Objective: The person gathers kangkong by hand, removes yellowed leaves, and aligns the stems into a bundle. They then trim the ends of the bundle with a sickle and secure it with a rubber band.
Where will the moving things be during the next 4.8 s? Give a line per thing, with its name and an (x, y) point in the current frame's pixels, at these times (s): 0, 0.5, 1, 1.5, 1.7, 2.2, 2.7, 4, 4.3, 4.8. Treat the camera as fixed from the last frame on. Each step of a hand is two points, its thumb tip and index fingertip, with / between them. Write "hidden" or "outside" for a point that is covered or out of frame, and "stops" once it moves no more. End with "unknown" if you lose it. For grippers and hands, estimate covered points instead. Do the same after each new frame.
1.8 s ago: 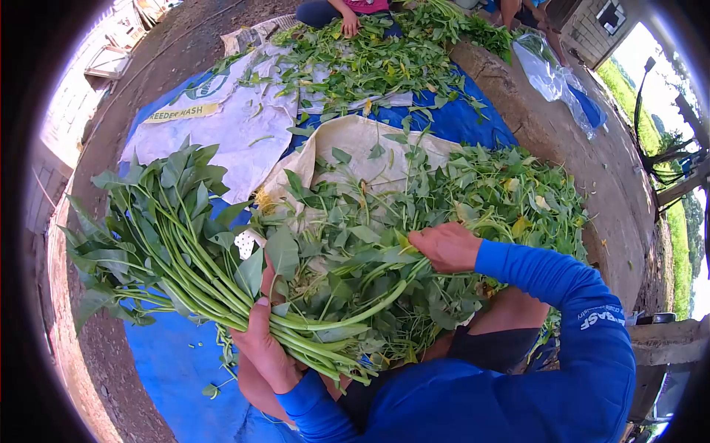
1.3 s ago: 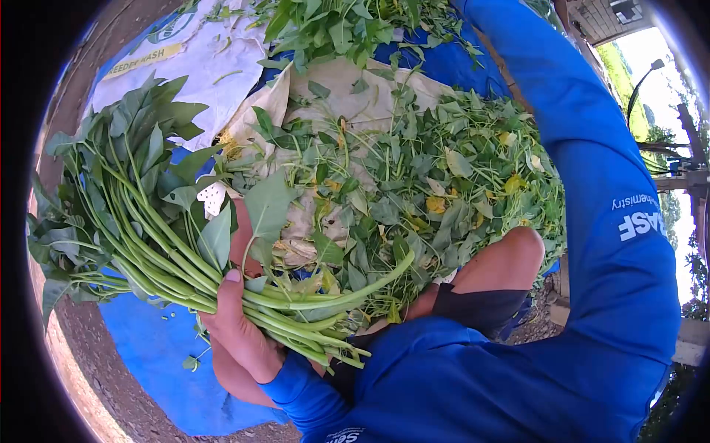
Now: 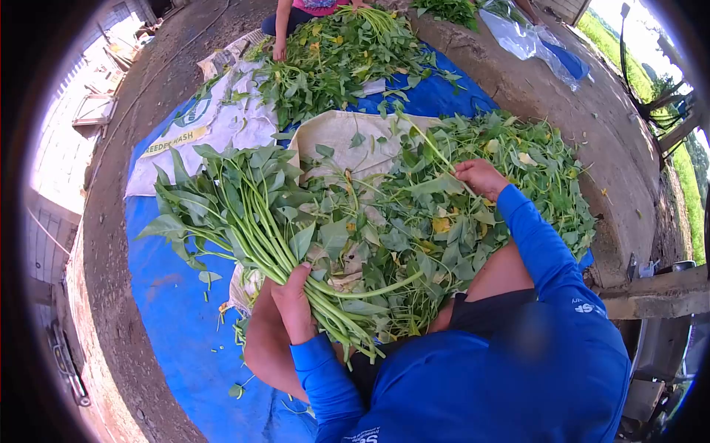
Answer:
bundle of kangkong: (261, 241) (321, 235) (347, 250) (354, 252) (345, 251) (245, 256) (255, 234) (348, 248) (351, 249) (340, 250)
single kangkong stem: (437, 152) (443, 126) (362, 239) hidden hidden hidden hidden hidden hidden hidden
single kangkong stem: hidden hidden hidden hidden hidden hidden (351, 179) (383, 147) (353, 230) hidden
left hand: (302, 266)/(293, 254) (341, 249)/(344, 250) (365, 256)/(370, 254) (376, 257)/(372, 254) (364, 254)/(360, 250) (277, 256)/(273, 251) (293, 250)/(284, 247) (368, 253)/(369, 253) (369, 255)/(374, 254) (355, 255)/(355, 255)
right hand: (456, 172)/(452, 169) (478, 172)/(470, 164) (410, 271)/(399, 263) (405, 289)/(392, 277) (405, 285)/(405, 282) (390, 262)/(392, 259) (354, 192)/(362, 191) (402, 187)/(403, 176) (376, 256)/(376, 258) (366, 274)/(363, 267)

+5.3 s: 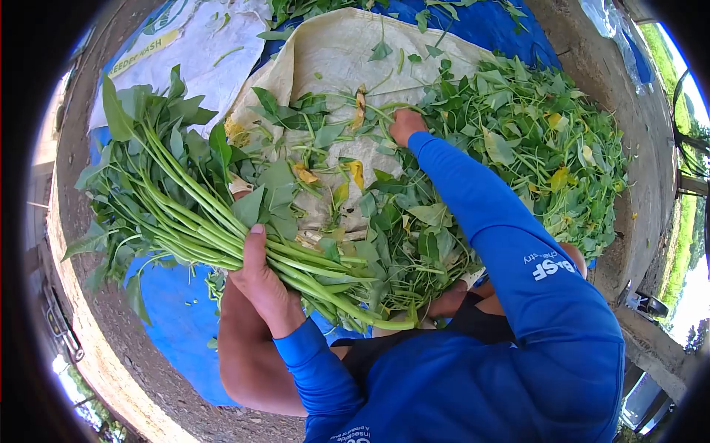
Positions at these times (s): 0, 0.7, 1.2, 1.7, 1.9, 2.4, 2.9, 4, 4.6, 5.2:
bundle of kangkong: (205, 216) (285, 232) (341, 230) (347, 228) (344, 223) (344, 224) (313, 249) outside (309, 364) hidden
single kangkong stem: (375, 111) (601, 65) (571, 227) (375, 132) (347, 202) hidden hidden hidden hidden hidden
left hand: (254, 226)/(252, 220) (323, 252)/(327, 244) (366, 243)/(373, 238) (374, 238)/(380, 234) (369, 236)/(379, 228) (369, 235)/(375, 232) (351, 238)/(359, 221) outside (368, 371)/(379, 303) unknown
right hand: (393, 121)/(393, 119) (587, 107)/(578, 106) (575, 202)/(569, 183) (406, 218)/(411, 195) (374, 243)/(378, 229) (373, 251)/(373, 240) (403, 337)/(412, 321) (544, 360)/(547, 351) (544, 393)/(539, 388) (570, 330)/(570, 317)

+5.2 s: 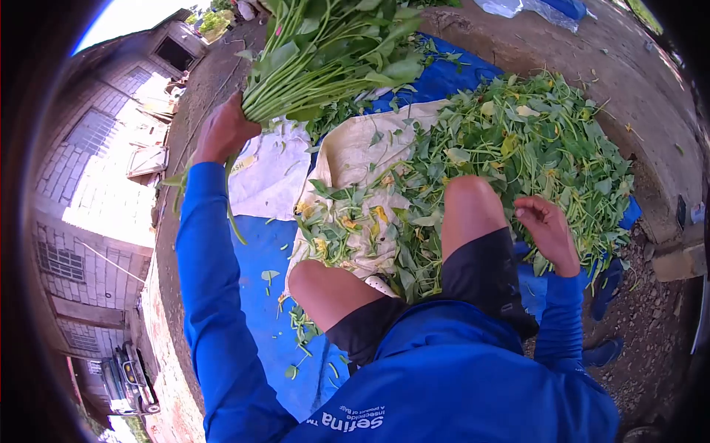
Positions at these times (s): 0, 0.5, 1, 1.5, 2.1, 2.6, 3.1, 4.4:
bundle of kangkong: (291, 83) (393, 122) (429, 181) (406, 251) (407, 272) (411, 268) (424, 270) (427, 279)
left hand: (257, 124)/(252, 103) (347, 116)/(351, 101) (383, 181)/(385, 164) (395, 275)/(387, 244) (371, 272)/(365, 255) (382, 280)/(379, 268) (389, 235)/(388, 240) (428, 256)/(422, 270)
right hand: (520, 214)/(517, 207) (498, 207)/(492, 202) (420, 137)/(419, 131) (406, 250)/(408, 237) (420, 292)/(412, 273) (409, 273)/(402, 265) (414, 280)/(409, 270) (446, 301)/(430, 271)

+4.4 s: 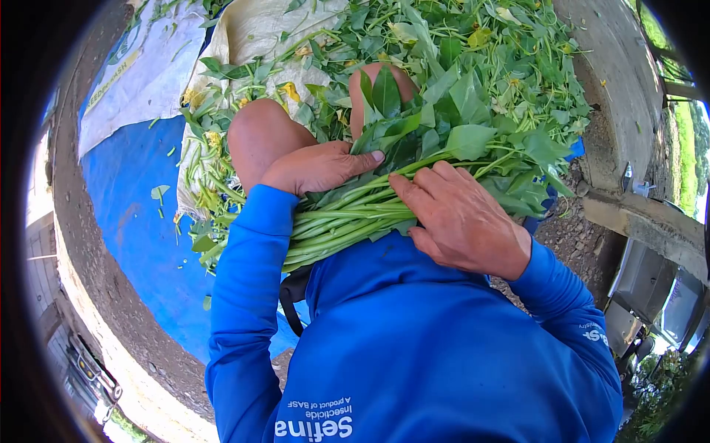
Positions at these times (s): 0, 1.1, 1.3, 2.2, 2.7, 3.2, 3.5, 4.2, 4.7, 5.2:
bundle of kangkong: (388, 194) (395, 175) (370, 156) (389, 165) (359, 174) (372, 163) (394, 157) (419, 181) (364, 203) (338, 171)
left hand: (391, 159)/(369, 174) (387, 161)/(386, 170) (369, 142)/(355, 134) (344, 155)/(378, 105) (353, 176)/(324, 150) (361, 178)/(343, 140) (351, 179)/(346, 146) (380, 222)/(383, 177) (292, 263)/(269, 230) (256, 206)/(244, 175)
right hand: (423, 231)/(401, 185) (407, 205)/(391, 185) (396, 187)/(376, 159) (344, 73)/(344, 32) (400, 176)/(353, 104) (437, 141)/(402, 107) (468, 152)/(432, 86) (578, 123)/(588, 100) (327, 252)/(305, 208) (325, 197)/(307, 169)

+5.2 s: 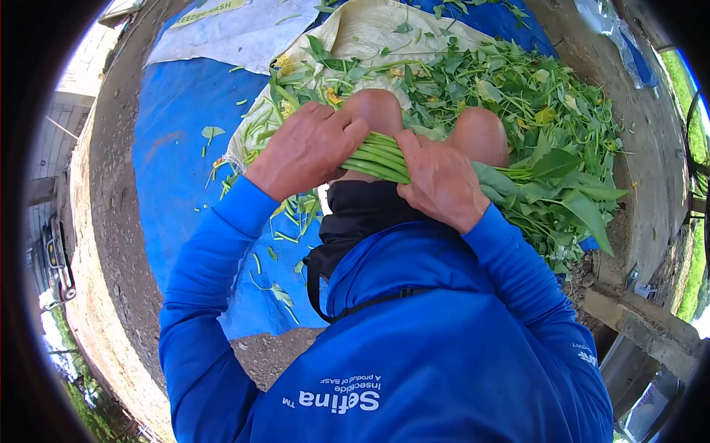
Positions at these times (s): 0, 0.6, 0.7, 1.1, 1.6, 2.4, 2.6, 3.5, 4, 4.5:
bundle of kangkong: (427, 168) (434, 141) (416, 109) hidden (427, 237) (416, 235) (422, 236) (429, 234) (422, 225) (427, 226)
left hand: (340, 168)/(352, 135) (396, 219)/(385, 169) (408, 181)/(392, 113) unknown
right hand: (404, 186)/(405, 155) (416, 157)/(417, 101) (410, 138)/(408, 56) unknown

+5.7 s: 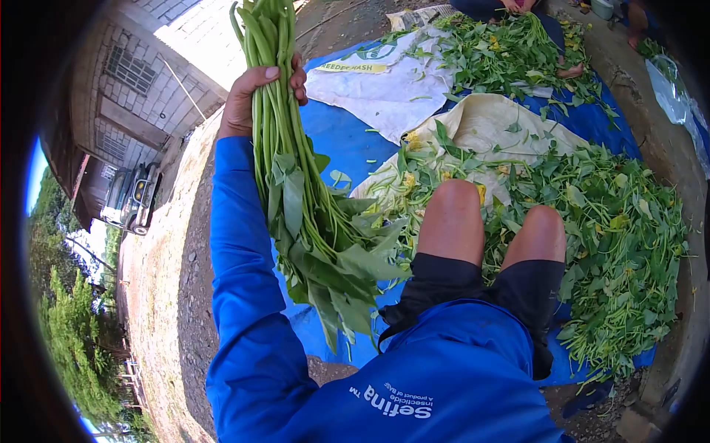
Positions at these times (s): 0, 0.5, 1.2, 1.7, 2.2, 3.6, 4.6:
bundle of kangkong: (294, 177) (522, 273) (536, 282) (527, 258) (495, 254) (500, 245) (439, 245)
curved sickle with red-tipped handle: hidden (635, 324) (588, 312) (586, 316) (588, 307) (588, 307) hidden
left hand: (278, 71)/(304, 65) (554, 280)/(560, 269) (567, 297)/(574, 282) (560, 249)/(567, 240) (544, 217)/(545, 220) (537, 213)/(534, 223) (474, 251)/(489, 221)
right hand: (544, 353)/(550, 349) (617, 353)/(621, 336) (589, 328)/(600, 313) (575, 329)/(582, 328) (527, 250)/(526, 253) (543, 201)/(529, 167) (537, 180)/(520, 162)

